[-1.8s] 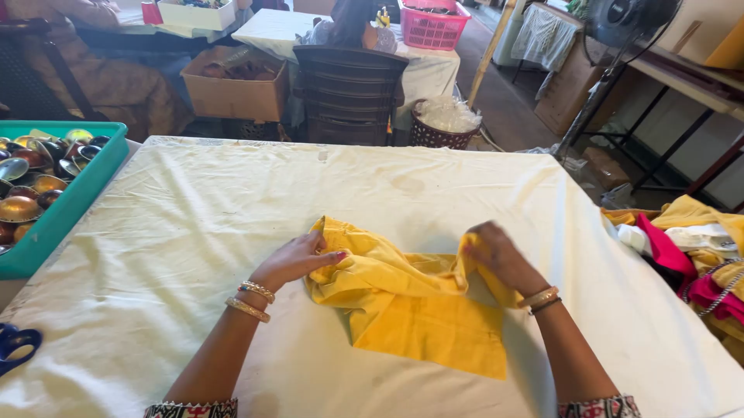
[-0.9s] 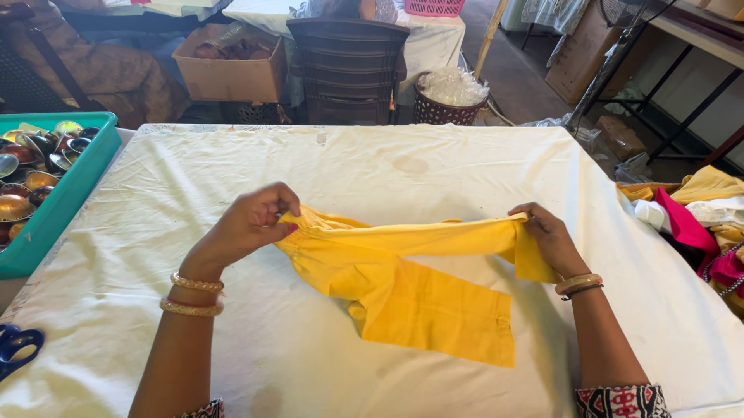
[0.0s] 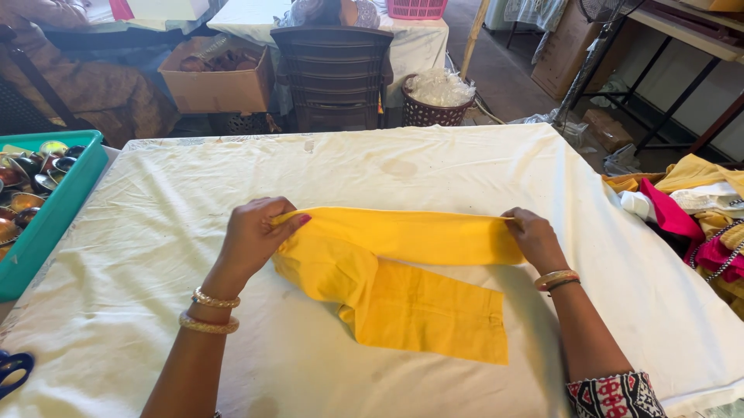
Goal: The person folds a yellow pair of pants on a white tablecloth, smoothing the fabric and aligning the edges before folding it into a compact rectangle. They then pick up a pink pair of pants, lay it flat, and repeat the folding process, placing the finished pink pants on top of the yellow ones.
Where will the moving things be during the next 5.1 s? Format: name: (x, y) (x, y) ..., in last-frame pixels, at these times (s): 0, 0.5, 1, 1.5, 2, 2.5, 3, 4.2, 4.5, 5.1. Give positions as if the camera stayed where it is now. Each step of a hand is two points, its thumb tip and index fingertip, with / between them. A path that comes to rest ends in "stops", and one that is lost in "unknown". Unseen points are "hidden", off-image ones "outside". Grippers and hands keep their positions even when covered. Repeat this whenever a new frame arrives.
yellow pants: (389, 265) (373, 279) (385, 265) (382, 265) (397, 262) (390, 262) (400, 264) (387, 257) stops
left hand: (309, 221)/(295, 221) (279, 245)/(272, 247) (276, 231)/(268, 222) (286, 242)/(263, 222) (260, 227)/(247, 206) (288, 246)/(278, 222) (296, 230)/(301, 223) (342, 209)/(335, 204) (377, 257)/(372, 222) (381, 265)/(374, 227)
right hand: (509, 224)/(505, 218) (549, 196)/(541, 196) (513, 219)/(510, 212) (460, 316)/(450, 297) (517, 232)/(512, 231) (508, 240)/(509, 224) (514, 213)/(504, 206) (512, 228)/(504, 225) (515, 241)/(508, 233) (444, 242)/(453, 216)

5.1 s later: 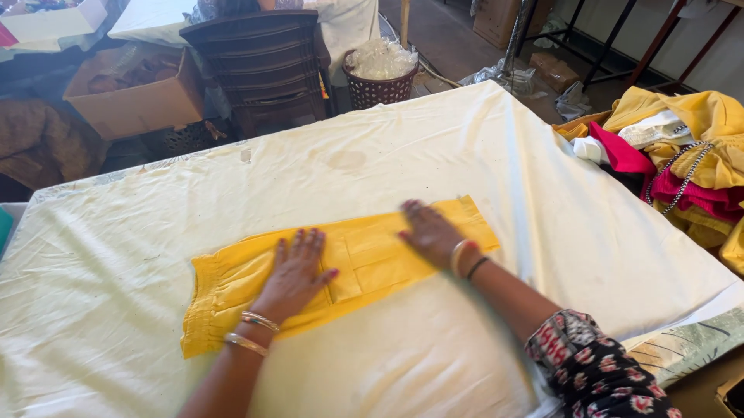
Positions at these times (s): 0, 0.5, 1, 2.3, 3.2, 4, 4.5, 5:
yellow pants: (346, 265) (343, 262) (340, 258) (336, 271) (335, 274) (306, 280) stops
left hand: (338, 275)/(324, 235) (242, 261)/(211, 239) (405, 279)/(397, 251) (470, 216)/(446, 208) (439, 212)/(426, 185) (47, 268)/(25, 251) (293, 270)/(277, 276) (265, 243)/(254, 242)
right hand: (401, 234)/(406, 204) (446, 209)/(458, 187) (464, 203)/(467, 192) (459, 209)/(454, 185) (454, 193)/(449, 183) (431, 221)/(427, 212) (344, 269)/(332, 243) (309, 263)/(294, 251)

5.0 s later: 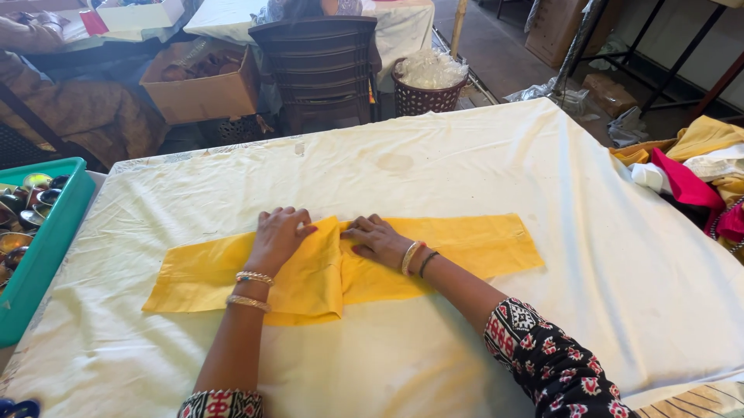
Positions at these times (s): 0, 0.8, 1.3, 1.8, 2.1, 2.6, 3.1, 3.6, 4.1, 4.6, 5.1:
yellow pants: (346, 262) (346, 259) (350, 251) (349, 246) (349, 245) (347, 243) (351, 263) (357, 265) (353, 263) (375, 260) (384, 261)
left hand: (315, 228)/(306, 226) (281, 222)/(268, 215) (325, 296)/(342, 284) (352, 286)/(343, 265) (321, 271)/(328, 254) (272, 272)/(283, 261) (279, 325)/(270, 326) (225, 270)/(215, 275) (190, 260)/(187, 264) (423, 189)/(428, 193) (304, 275)/(291, 255)
right hand: (354, 252)/(342, 238) (387, 262)/(383, 250) (408, 276)/(389, 269) (393, 262)/(401, 258) (396, 253)/(404, 252) (401, 248)/(401, 241) (399, 293)/(405, 288) (382, 302)/(375, 293) (377, 285)/(369, 284) (484, 173)/(429, 172) (472, 227)/(474, 197)

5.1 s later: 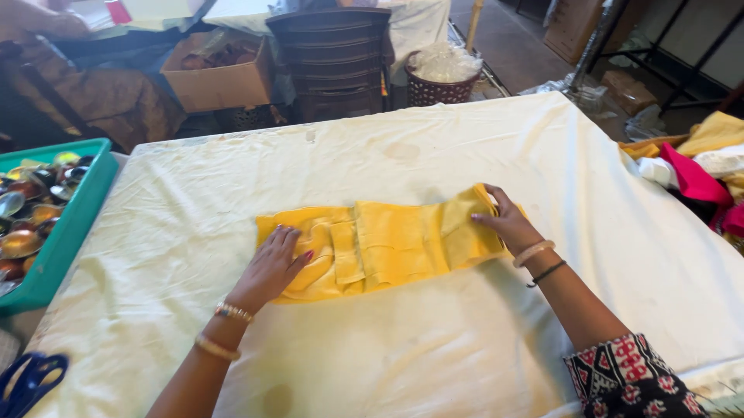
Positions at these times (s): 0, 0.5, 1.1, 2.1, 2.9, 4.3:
yellow pants: (384, 246) (384, 248) (380, 250) (377, 246) (385, 244) (361, 251)
left hand: (306, 256)/(294, 237) (311, 273)/(294, 238) (311, 271)/(289, 238) (385, 267)/(377, 268) (286, 231)/(261, 208) (418, 265)/(426, 236)
right hand: (471, 216)/(475, 188) (512, 209)/(514, 199) (526, 214)/(520, 199) (362, 238)/(350, 232) (405, 238)/(412, 205) (445, 199)/(451, 162)

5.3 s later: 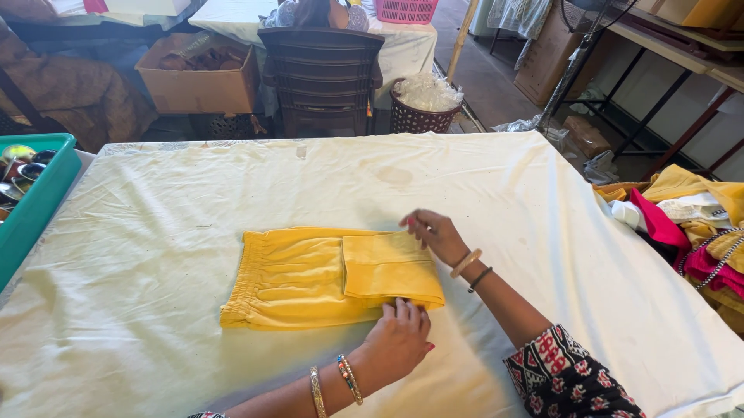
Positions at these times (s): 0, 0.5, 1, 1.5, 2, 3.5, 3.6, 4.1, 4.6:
yellow pants: (335, 276) (332, 275) (334, 273) (323, 268) (288, 273) (287, 279) (285, 279) (293, 279) (291, 277)
left hand: (429, 348)/(417, 310) (407, 308)/(380, 280) (363, 285)/(362, 254) (327, 213)/(344, 223) (266, 246)/(267, 216) (352, 330)/(338, 281) (362, 359)/(348, 301) (289, 256)/(266, 229) (271, 260)/(260, 238)
right hand: (408, 225)/(401, 225) (391, 272)/(388, 240) (422, 259)/(425, 234) (355, 223)/(356, 186) (322, 217)/(310, 214) (342, 299)/(328, 238) (345, 299)/(326, 239) (348, 304)/(330, 241) (329, 260)/(338, 231)

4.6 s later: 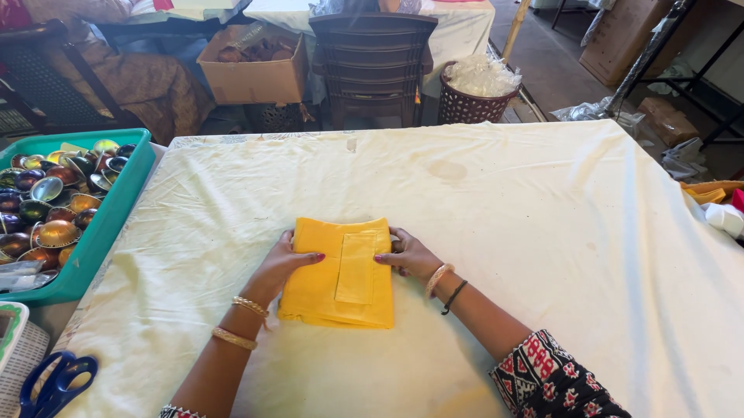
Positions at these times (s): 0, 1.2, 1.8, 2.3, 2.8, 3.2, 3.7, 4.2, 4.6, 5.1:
yellow pants: (339, 272) (388, 276) (383, 277) (382, 268) (414, 258) (421, 267) (421, 266) (418, 261) (421, 236) (387, 213)
left hand: (321, 254)/(309, 231) (392, 272)/(390, 240) (421, 389)/(442, 349) (416, 289)/(395, 243) (224, 205)/(191, 182) (323, 184)/(307, 171) (291, 162)/(257, 152) (218, 215)/(188, 199) (440, 244)/(423, 201) (386, 213)/(376, 148)
right hand: (377, 257)/(386, 226) (410, 241)/(403, 218) (409, 244)/(401, 223) (410, 228)/(406, 199) (446, 216)/(443, 189) (453, 228)/(448, 204) (448, 231)/(445, 208) (441, 234)/(433, 206) (432, 201)/(432, 175) (454, 177)/(437, 175)

